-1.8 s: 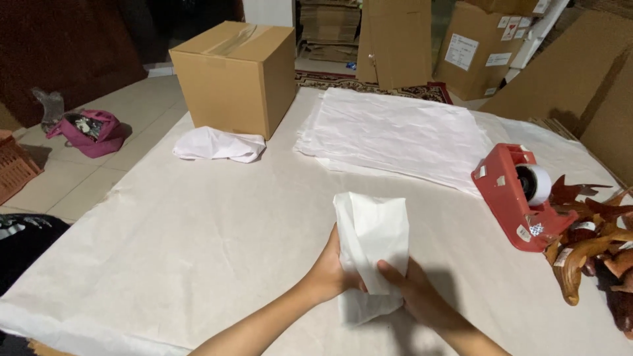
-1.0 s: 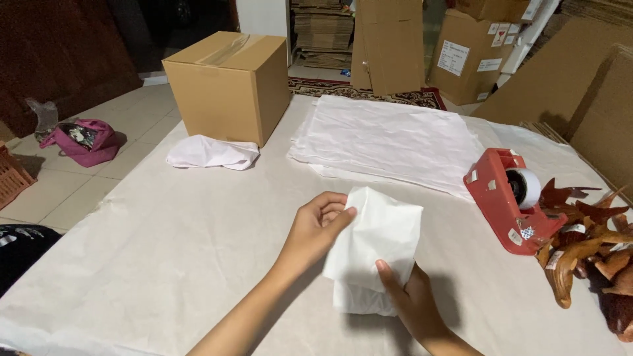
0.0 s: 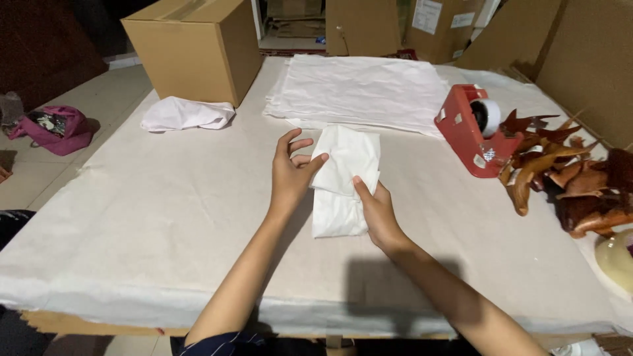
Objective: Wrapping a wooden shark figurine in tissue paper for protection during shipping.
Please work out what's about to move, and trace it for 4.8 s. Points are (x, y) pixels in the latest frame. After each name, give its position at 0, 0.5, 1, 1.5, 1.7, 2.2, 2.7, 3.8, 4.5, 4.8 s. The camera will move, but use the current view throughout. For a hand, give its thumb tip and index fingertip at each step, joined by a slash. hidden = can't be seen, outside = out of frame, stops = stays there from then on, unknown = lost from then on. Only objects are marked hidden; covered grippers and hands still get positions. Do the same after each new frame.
white tissue-wrapped figurine: (345, 180) (372, 180) (370, 178) (359, 186) (354, 193) (350, 196) (346, 180) (347, 180) (342, 184) (336, 196)
left hand: (326, 158)/(297, 132) (349, 176)/(331, 165) (347, 177)/(344, 172) (345, 182)/(341, 172) (348, 182)/(345, 171) (343, 179)/(342, 172) (329, 177)/(332, 173) (346, 181)/(338, 169) (326, 179)/(326, 174) (322, 165)/(336, 177)
right hand: (354, 173)/(351, 172) (383, 181)/(387, 174) (378, 179)/(382, 170) (375, 191)/(388, 158) (360, 193)/(369, 170) (372, 188)/(365, 164) (337, 205)/(340, 175) (348, 196)/(356, 165) (359, 196)/(335, 177) (355, 201)/(330, 181)

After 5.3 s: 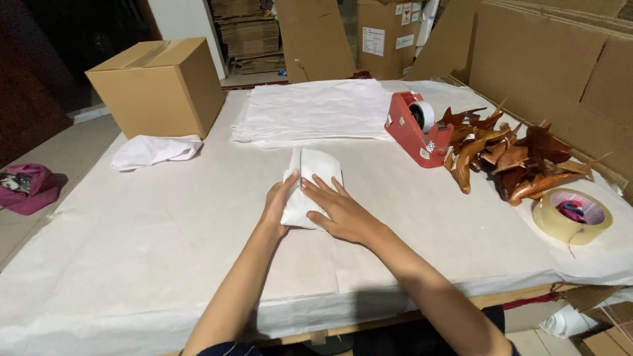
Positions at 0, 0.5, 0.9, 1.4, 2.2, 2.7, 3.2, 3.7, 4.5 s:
right hand: (308, 213)/(298, 187) (330, 202)/(316, 189) (442, 110)/(446, 130) (435, 126)/(436, 130) (449, 127)/(443, 132) (447, 133)/(445, 140) (449, 135)/(444, 142) (468, 133)/(452, 155) (447, 136)/(446, 143)

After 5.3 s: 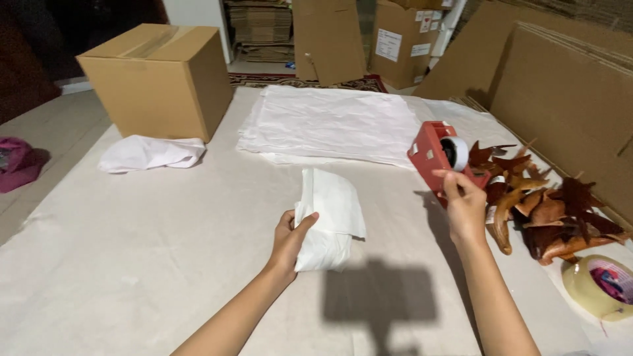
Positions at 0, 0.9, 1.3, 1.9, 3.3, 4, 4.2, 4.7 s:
white tissue-wrapped figurine: (328, 218) (320, 205) (317, 206) (322, 205) stops
left hand: (315, 214)/(308, 215) (313, 213)/(296, 205) (309, 213)/(292, 203) (322, 221)/(298, 200) (331, 227)/(297, 204) (329, 225)/(303, 203) (329, 224)/(303, 204) (327, 225)/(301, 209)
right hand: (445, 168)/(437, 167) (351, 206)/(347, 204) (382, 196)/(380, 192) (335, 228)/(331, 220) (336, 230)/(356, 223) (340, 219)/(363, 217) (338, 221)/(359, 214) (327, 232)/(353, 212)

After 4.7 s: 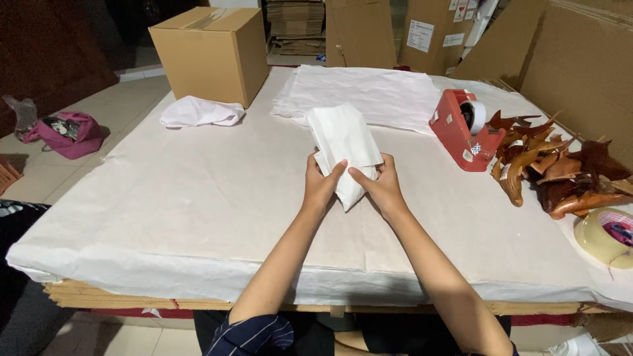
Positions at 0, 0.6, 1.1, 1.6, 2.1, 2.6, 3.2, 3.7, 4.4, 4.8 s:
white tissue-wrapped figurine: (344, 152) (349, 152) (329, 126) (262, 127) (197, 144) (190, 138) (188, 139) (179, 143) stops
left hand: (348, 159)/(327, 151) (347, 157)/(330, 150) (298, 134)/(306, 135) (243, 124)/(228, 129) (195, 135)/(146, 121) (211, 127)/(170, 117) (211, 123)/(191, 105) (240, 120)/(235, 122) (343, 121)/(346, 119) (344, 115)/(344, 115)
right hand: (348, 168)/(371, 157) (355, 167)/(372, 154) (354, 158)/(354, 141) (339, 137)/(329, 146) (367, 166)/(353, 172) (366, 171)/(354, 182) (367, 168)/(356, 180) (374, 164)/(366, 177) (450, 149)/(489, 138) (452, 142)/(480, 145)

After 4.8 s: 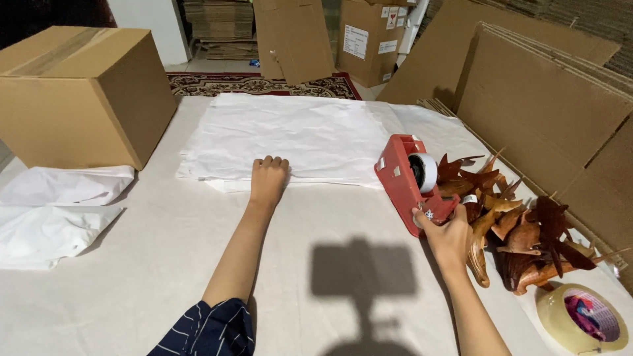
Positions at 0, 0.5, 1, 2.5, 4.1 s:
red tape dispenser: (411, 184) (416, 186) (412, 190) (408, 204) (408, 204)
white tissue paper sheet: (287, 138) (273, 169) (257, 292) (277, 337) (277, 337)
light brown wooden shark figurine: (480, 235) (480, 235) (480, 235) (374, 232) (294, 305)
left hand: (282, 169)/(283, 169) (253, 209)/(254, 206) outside/(246, 350) outside (216, 338)/(232, 308)
right hand: (411, 213)/(441, 212) (417, 211)/(443, 214) (420, 216)/(453, 205) (387, 260)/(386, 225) (343, 290)/(332, 276)

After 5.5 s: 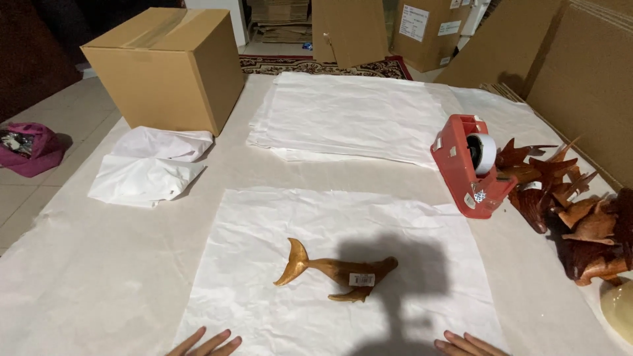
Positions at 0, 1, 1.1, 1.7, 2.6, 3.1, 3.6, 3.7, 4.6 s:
white tissue paper sheet: (341, 272) (349, 254) (348, 253) (338, 245) (334, 245) (333, 246) (342, 260) (348, 267) (340, 274)

